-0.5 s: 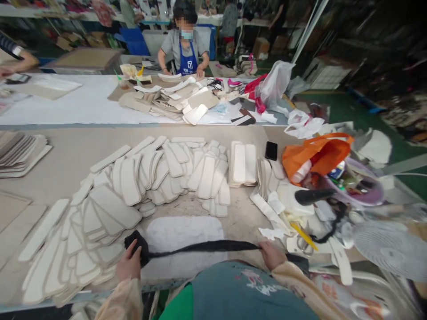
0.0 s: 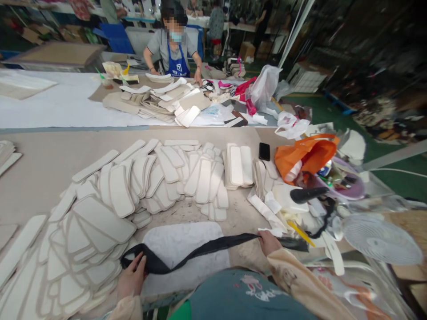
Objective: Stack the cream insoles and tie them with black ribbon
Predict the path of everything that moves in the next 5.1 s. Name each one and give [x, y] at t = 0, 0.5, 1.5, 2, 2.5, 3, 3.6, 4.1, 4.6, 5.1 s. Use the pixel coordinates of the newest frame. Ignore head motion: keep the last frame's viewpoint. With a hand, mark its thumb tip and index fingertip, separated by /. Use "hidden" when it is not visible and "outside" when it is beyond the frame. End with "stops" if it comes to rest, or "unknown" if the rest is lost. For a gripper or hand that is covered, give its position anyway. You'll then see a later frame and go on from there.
long black ribbon: [207, 247] [213, 248] [206, 245] [236, 235] stops
right hand: [261, 238]/[257, 234] [264, 242]/[256, 232] [261, 232]/[258, 234] [256, 213]/[253, 206] [243, 193]/[240, 189] [253, 191]/[252, 187] [273, 174]/[278, 177] [269, 172]/[276, 176] [268, 173]/[275, 177] [268, 174]/[269, 179]

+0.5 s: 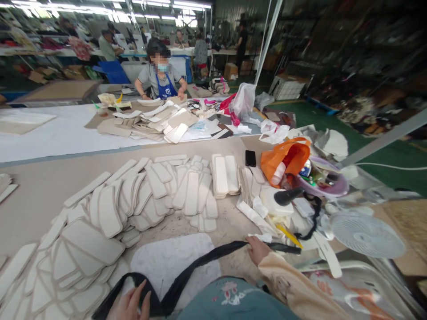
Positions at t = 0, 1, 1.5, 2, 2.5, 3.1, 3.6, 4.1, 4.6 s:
long black ribbon: [204, 260] [193, 256] [223, 243] stops
stack of cream insoles: [247, 185] [247, 185] [247, 185] [247, 185] [247, 185] [249, 178] stops
right hand: [253, 249]/[246, 239] [251, 239]/[250, 241] [241, 219]/[239, 213] [231, 201]/[228, 197] [241, 198]/[240, 194] [258, 179]/[264, 182] [255, 178]/[262, 181] [254, 178]/[262, 182] [254, 180]/[257, 184]

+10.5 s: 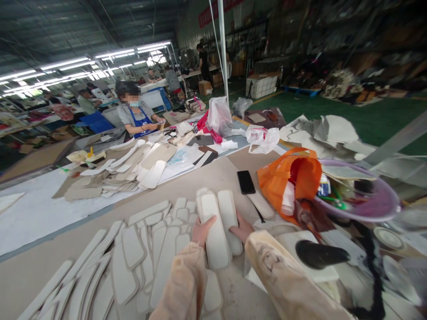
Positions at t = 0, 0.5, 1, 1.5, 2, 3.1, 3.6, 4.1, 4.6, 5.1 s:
stack of cream insoles: [214, 229] [205, 232] [203, 232] [202, 232] [203, 232] [197, 237] [187, 251] outside outside hidden
left hand: [215, 216]/[209, 216] [206, 218]/[200, 216] [205, 219]/[206, 216] [205, 217]/[206, 214] [206, 218]/[205, 213] [197, 224]/[199, 219] [173, 243]/[178, 237] outside outside outside
right hand: [232, 228]/[234, 210] [229, 231]/[235, 207] [224, 230]/[224, 209] [221, 236]/[216, 215] [223, 234]/[216, 215] [226, 230]/[221, 217] [215, 232]/[214, 217] [206, 236]/[185, 248] outside/[190, 278] unknown

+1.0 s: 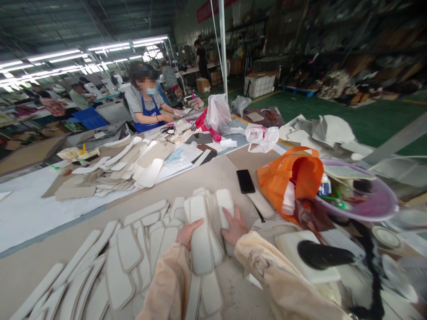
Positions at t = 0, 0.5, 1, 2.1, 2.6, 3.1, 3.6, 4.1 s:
stack of cream insoles: [202, 234] [201, 234] [202, 234] [197, 239] [186, 254] outside outside hidden
left hand: [204, 220]/[206, 217] [205, 218]/[206, 215] [206, 219]/[204, 214] [197, 225]/[198, 220] [171, 246]/[177, 240] outside outside unknown
right hand: [224, 231]/[224, 209] [221, 237]/[216, 216] [223, 236]/[216, 215] [226, 231]/[221, 218] [216, 234]/[215, 218] [208, 240]/[185, 253] outside/[191, 285] unknown

